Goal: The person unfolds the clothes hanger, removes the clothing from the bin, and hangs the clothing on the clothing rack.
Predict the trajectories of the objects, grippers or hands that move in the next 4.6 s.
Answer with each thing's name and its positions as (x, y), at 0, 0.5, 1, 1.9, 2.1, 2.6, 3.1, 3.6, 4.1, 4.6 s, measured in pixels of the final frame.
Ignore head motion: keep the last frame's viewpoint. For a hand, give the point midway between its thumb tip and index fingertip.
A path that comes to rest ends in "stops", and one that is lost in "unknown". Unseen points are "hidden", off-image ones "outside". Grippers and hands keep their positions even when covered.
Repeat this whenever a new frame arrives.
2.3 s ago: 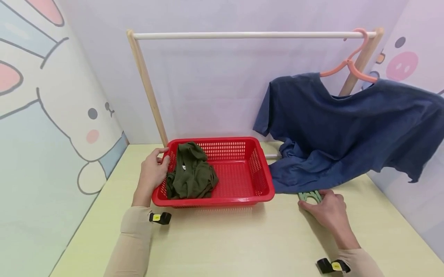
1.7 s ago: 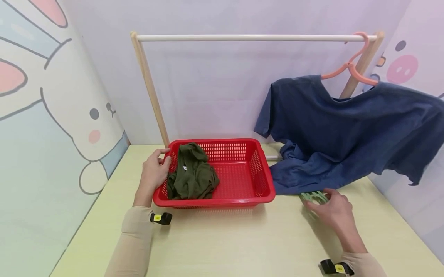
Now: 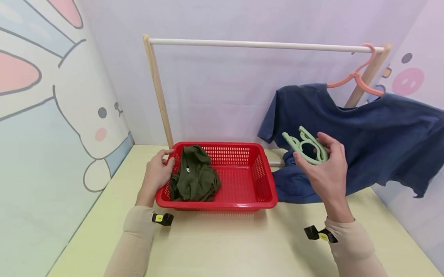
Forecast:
light green folding hanger: (309, 148) (309, 139) (301, 140) (288, 143) (284, 143) (275, 148) (256, 163) (256, 170) (254, 174) (252, 160)
left hand: (172, 155) (171, 155) (166, 146) (254, 149) (259, 150) (254, 147) (251, 147) (255, 152) (236, 138) (221, 130)
right hand: (310, 145) (310, 137) (304, 139) (290, 145) (287, 147) (276, 152) (273, 152) (271, 159) (282, 153) (292, 149)

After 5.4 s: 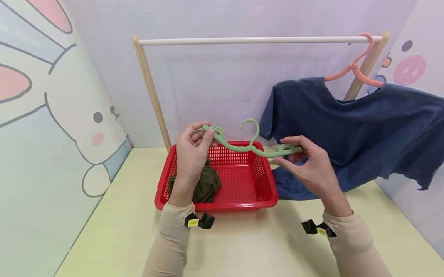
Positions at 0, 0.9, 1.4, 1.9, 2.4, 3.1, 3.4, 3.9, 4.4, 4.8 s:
light green folding hanger: (251, 148) (256, 139) (262, 132) (263, 131) (259, 139) (247, 144) (247, 146) (249, 146) (249, 145) (241, 139)
left hand: (212, 127) (215, 129) (219, 133) (230, 142) (237, 158) (241, 159) (240, 160) (241, 160) (241, 159) (233, 152)
right hand: (282, 152) (285, 150) (288, 148) (291, 146) (290, 145) (278, 154) (279, 153) (281, 150) (288, 145) (304, 139)

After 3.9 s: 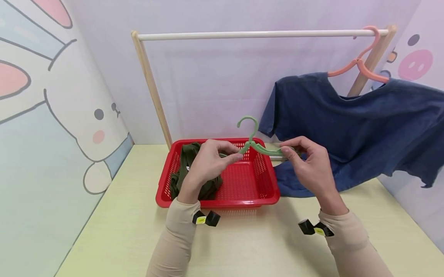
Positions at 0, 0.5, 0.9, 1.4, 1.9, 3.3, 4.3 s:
light green folding hanger: (250, 143) (251, 143) (243, 137) (236, 132) (232, 132) (228, 133) (246, 145)
left hand: (243, 157) (242, 156) (235, 149) (228, 144) (225, 143) (220, 143) (235, 157)
right hand: (284, 147) (291, 142) (306, 136) (304, 137) (303, 147) (293, 161) (290, 172)

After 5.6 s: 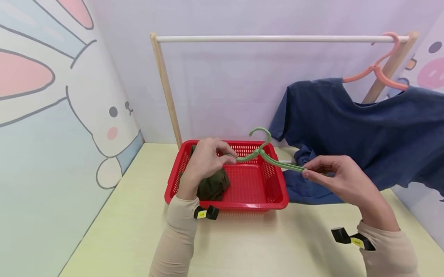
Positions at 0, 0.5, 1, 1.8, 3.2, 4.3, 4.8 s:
light green folding hanger: (260, 150) (262, 148) (268, 146) (278, 143) (279, 138) (307, 159) (308, 157)
left hand: (237, 160) (237, 157) (223, 145) (213, 154) (222, 154) (246, 160) (244, 158)
right hand: (307, 175) (308, 175) (314, 172) (328, 170) (327, 166) (309, 166) (311, 163)

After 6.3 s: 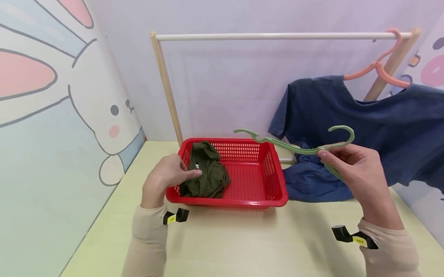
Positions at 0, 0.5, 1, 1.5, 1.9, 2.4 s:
light green folding hanger: (320, 149) (318, 150) (317, 151) (316, 150) (316, 149) (291, 135)
dark olive green shirt: (207, 173) (206, 174) (203, 175) (203, 171) (204, 172) (190, 174)
left hand: (191, 180) (190, 186) (197, 158) (208, 148) (211, 152) (200, 155)
right hand: (325, 155) (324, 156) (323, 156) (322, 156) (322, 154) (292, 138)

